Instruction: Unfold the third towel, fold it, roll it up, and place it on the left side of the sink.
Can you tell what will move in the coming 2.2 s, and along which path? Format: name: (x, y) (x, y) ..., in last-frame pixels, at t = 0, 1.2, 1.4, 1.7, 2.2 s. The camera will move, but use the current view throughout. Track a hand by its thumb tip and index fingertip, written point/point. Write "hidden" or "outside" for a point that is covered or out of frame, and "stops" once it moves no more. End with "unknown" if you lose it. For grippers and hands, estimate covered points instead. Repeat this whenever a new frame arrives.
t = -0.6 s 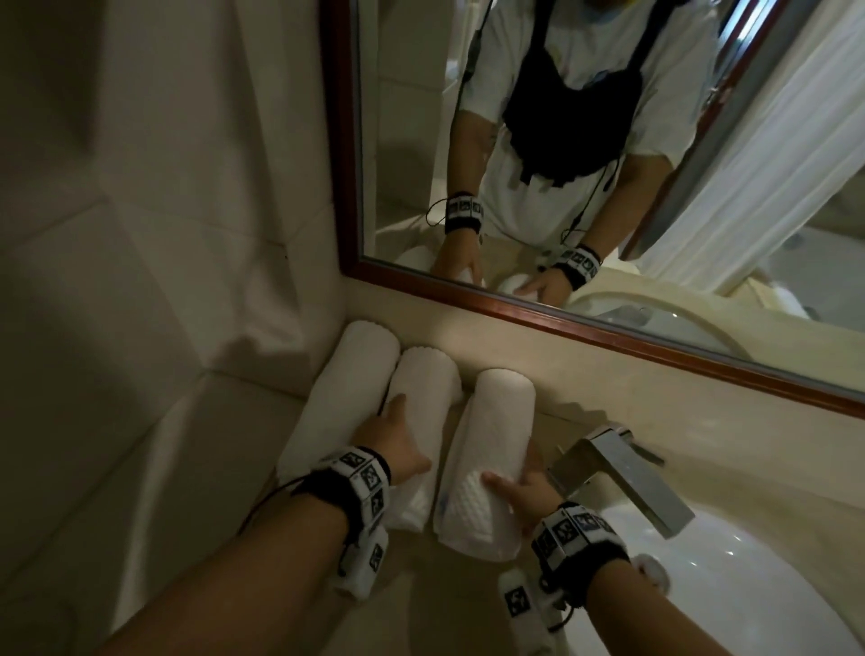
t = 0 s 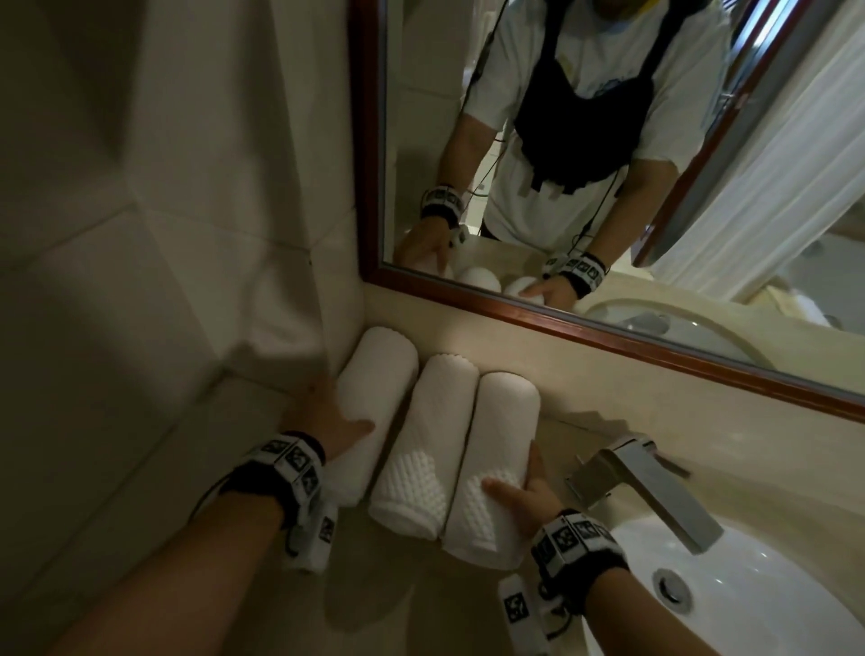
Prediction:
rolled white towel: (493, 467) (477, 460) (477, 458) (477, 456) (484, 465)
left hand: (376, 422)/(334, 379) (382, 443)/(359, 383) (415, 461)/(399, 412) (431, 476)/(425, 420) (436, 491)/(426, 425)
right hand: (477, 482)/(524, 439) (452, 468)/(485, 411) (431, 487)/(445, 433) (426, 484)/(447, 428) (459, 492)/(473, 430)

